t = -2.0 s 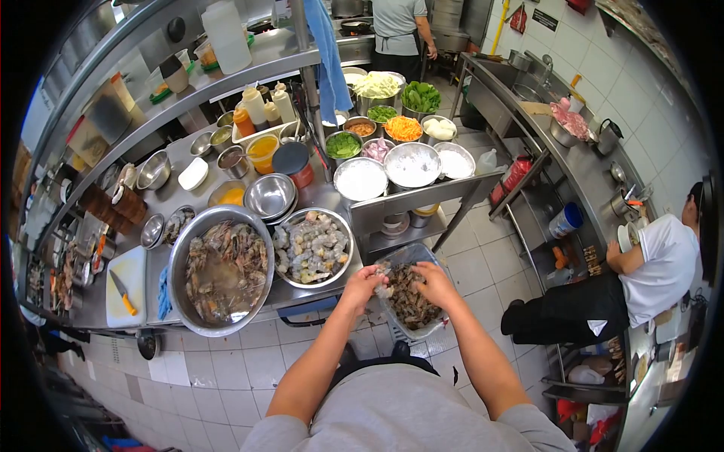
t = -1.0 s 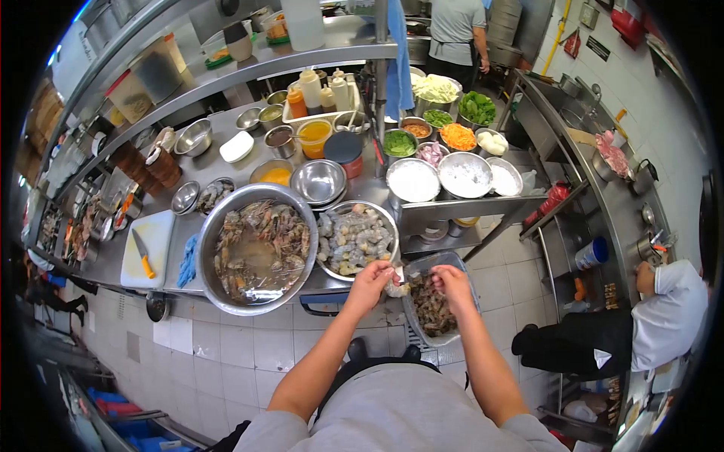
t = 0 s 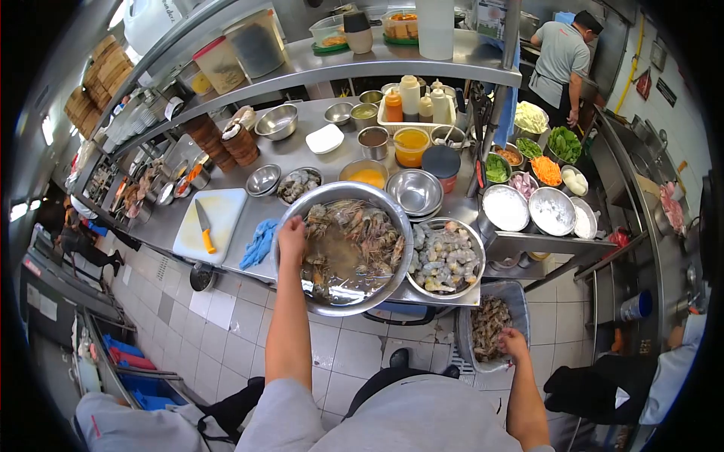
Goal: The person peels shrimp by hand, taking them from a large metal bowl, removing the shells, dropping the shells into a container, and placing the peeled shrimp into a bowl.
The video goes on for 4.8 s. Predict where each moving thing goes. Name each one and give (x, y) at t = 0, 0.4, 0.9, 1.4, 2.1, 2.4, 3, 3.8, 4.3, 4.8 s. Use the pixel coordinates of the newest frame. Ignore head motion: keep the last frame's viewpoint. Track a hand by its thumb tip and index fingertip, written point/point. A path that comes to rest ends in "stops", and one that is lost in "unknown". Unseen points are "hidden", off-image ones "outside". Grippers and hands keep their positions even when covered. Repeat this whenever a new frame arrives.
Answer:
raw shrimp: hidden hidden (313, 248) (424, 253) (530, 306) (529, 310) (526, 312) (521, 303) (522, 312) (502, 312)
left hand: (305, 221)/(301, 215) (320, 245)/(308, 234) (315, 256)/(310, 250) (420, 264)/(419, 248) (523, 306)/(537, 291) (524, 311)/(535, 301) (524, 315)/(528, 303) (528, 308)/(530, 298) (522, 316)/(521, 308) (499, 313)/(497, 307)
right hand: (501, 335)/(501, 328) (506, 337)/(506, 331) (508, 339)/(508, 332) (486, 300)/(481, 287) (530, 309)/(524, 310) (524, 313)/(522, 315) (524, 312)/(528, 312) (537, 309)/(537, 299) (530, 314)/(526, 317) (531, 312)/(535, 300)

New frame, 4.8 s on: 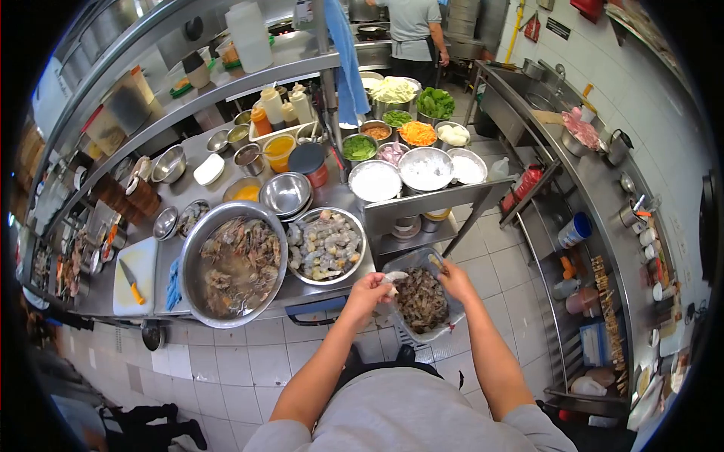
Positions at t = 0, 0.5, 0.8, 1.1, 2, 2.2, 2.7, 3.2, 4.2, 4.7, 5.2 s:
raw shrimp: hidden hidden hidden (225, 303) (290, 253) (366, 254) (420, 266) (425, 271) (426, 266) (429, 273) (414, 271)
left hand: (390, 281)/(388, 276) (319, 240)/(320, 226) (253, 266)/(250, 254) (219, 292)/(216, 295) (282, 259)/(278, 225) (360, 263)/(365, 223) (408, 268)/(419, 252) (422, 278)/(421, 258) (429, 277)/(433, 263) (429, 285)/(432, 261) (417, 279)/(413, 258)
right hand: (439, 271)/(440, 259) (428, 294)/(431, 276) (436, 301)/(437, 290) (433, 301)/(433, 292) (375, 269)/(371, 246) (369, 262)/(371, 242) (419, 270)/(424, 269) (421, 273)/(426, 271) (430, 264)/(428, 253) (434, 261)/(429, 262) (441, 270)/(440, 262)

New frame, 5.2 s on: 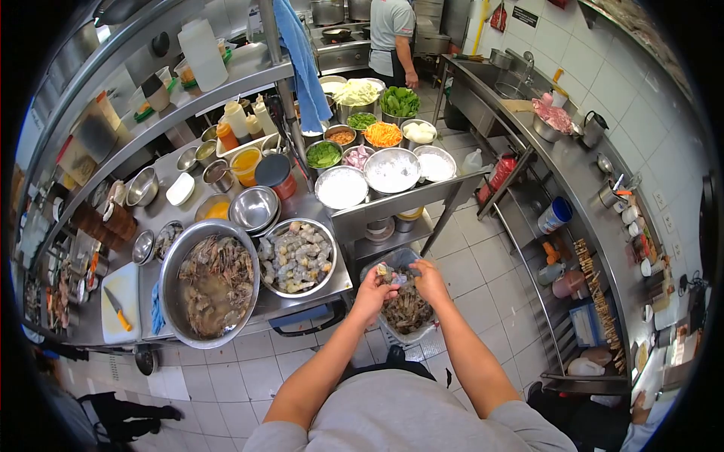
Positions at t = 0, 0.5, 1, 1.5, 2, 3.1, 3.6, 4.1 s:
raw shrimp: (388, 275) (391, 280) (388, 276) (390, 279) (376, 284) hidden hidden hidden
raw shrimp: hidden hidden hidden hidden hidden hidden (195, 296) (338, 275)
left hand: (391, 283)/(385, 262) (391, 287)/(392, 271) (391, 280)/(385, 268) (388, 283)/(385, 274) (376, 287)/(374, 279) (198, 303)/(198, 297) (190, 291)/(190, 287) (335, 270)/(329, 248)
right hand: (416, 271)/(414, 263) (398, 275)/(396, 269) (400, 271)/(395, 273) (401, 278)/(402, 280) (417, 284)/(421, 271) (411, 299)/(410, 291) (402, 293)/(400, 283) (347, 284)/(334, 262)

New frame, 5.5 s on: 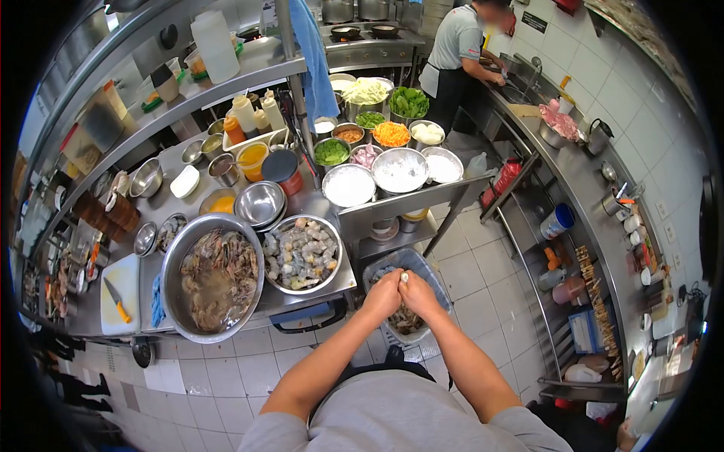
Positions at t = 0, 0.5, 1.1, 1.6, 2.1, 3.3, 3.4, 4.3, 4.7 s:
raw shrimp: (404, 277) (399, 281) (395, 272) (385, 279) hidden hidden hidden hidden hidden
raw shrimp: hidden hidden hidden hidden hidden (192, 288) (189, 289) (395, 257) (407, 273)
left hand: (400, 282)/(401, 267) (400, 288)/(405, 270) (397, 270)/(394, 261) (384, 280)/(378, 275) (313, 268)/(315, 264) (206, 294)/(202, 290) (206, 293)/(204, 290) (392, 282)/(390, 255) (400, 277)/(409, 258)
right hand: (400, 278)/(403, 275) (411, 271)/(409, 269) (405, 279)/(397, 279) (398, 272)/(398, 270) (417, 296)/(419, 283) (412, 298)/(410, 292) (412, 299)/(411, 294) (392, 263)/(393, 250) (411, 276)/(406, 279)

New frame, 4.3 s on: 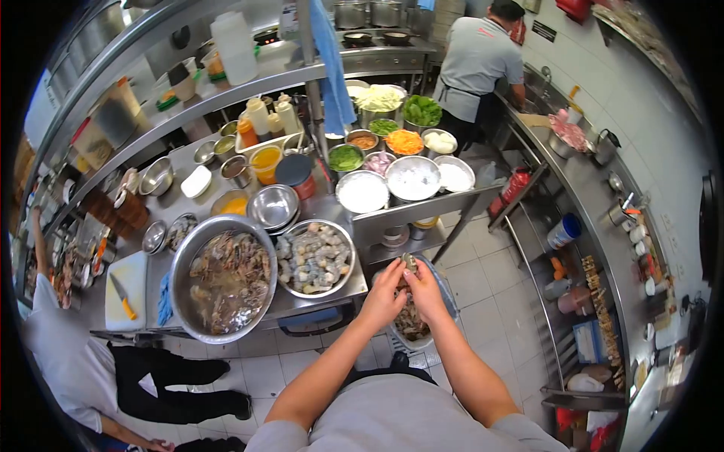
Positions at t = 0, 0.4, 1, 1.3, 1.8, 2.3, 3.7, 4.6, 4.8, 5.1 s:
raw shrimp: (408, 263) (419, 280) (420, 283) (421, 287) (413, 287) (404, 282) hidden hidden hidden hidden
raw shrimp: hidden hidden hidden hidden hidden hidden hidden (207, 287) (213, 274) (350, 276)
left hand: (404, 288)/(404, 261) (412, 283)/(421, 265) (413, 290)/(414, 273) (416, 292)/(419, 276) (414, 296)/(419, 286) (404, 282)/(401, 272) (317, 283)/(316, 272) (204, 290)/(205, 282) (217, 277)/(213, 264) (356, 277)/(352, 267)
right hand: (404, 270)/(405, 256) (422, 282)/(417, 285) (414, 285)/(416, 284) (419, 288)/(422, 285) (434, 278)/(433, 274) (418, 290)/(411, 290) (428, 303)/(429, 293) (419, 300)/(417, 293) (406, 292)/(404, 283) (374, 292)/(368, 280)

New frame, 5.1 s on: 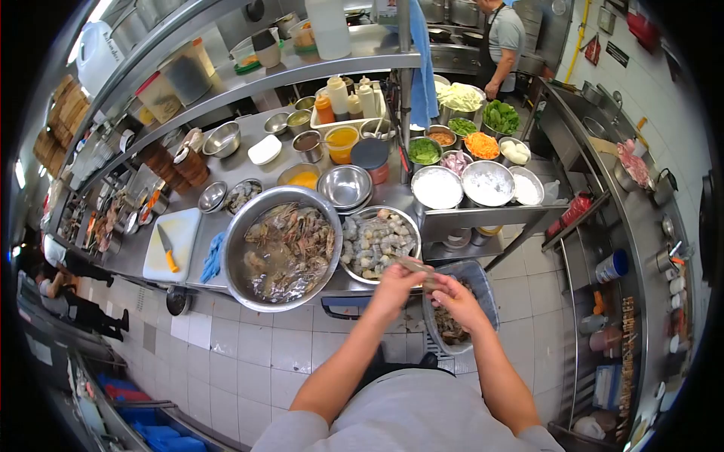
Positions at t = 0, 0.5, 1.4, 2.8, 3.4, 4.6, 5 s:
raw shrimp: (416, 269) (469, 295) (481, 289) (477, 288) (476, 293) (467, 298) (467, 293)
left hand: (423, 271)/(420, 261) (460, 297)/(468, 280) (476, 295)/(479, 279) (476, 294)/(479, 286) (476, 300)/(485, 285) (468, 295)/(466, 291) (468, 295)/(468, 286)
right hand: (436, 290)/(431, 276) (476, 295)/(473, 301) (478, 291)/(478, 287) (479, 289)/(481, 279) (483, 282)/(481, 282) (471, 298)/(473, 296) (484, 285)/(482, 286)

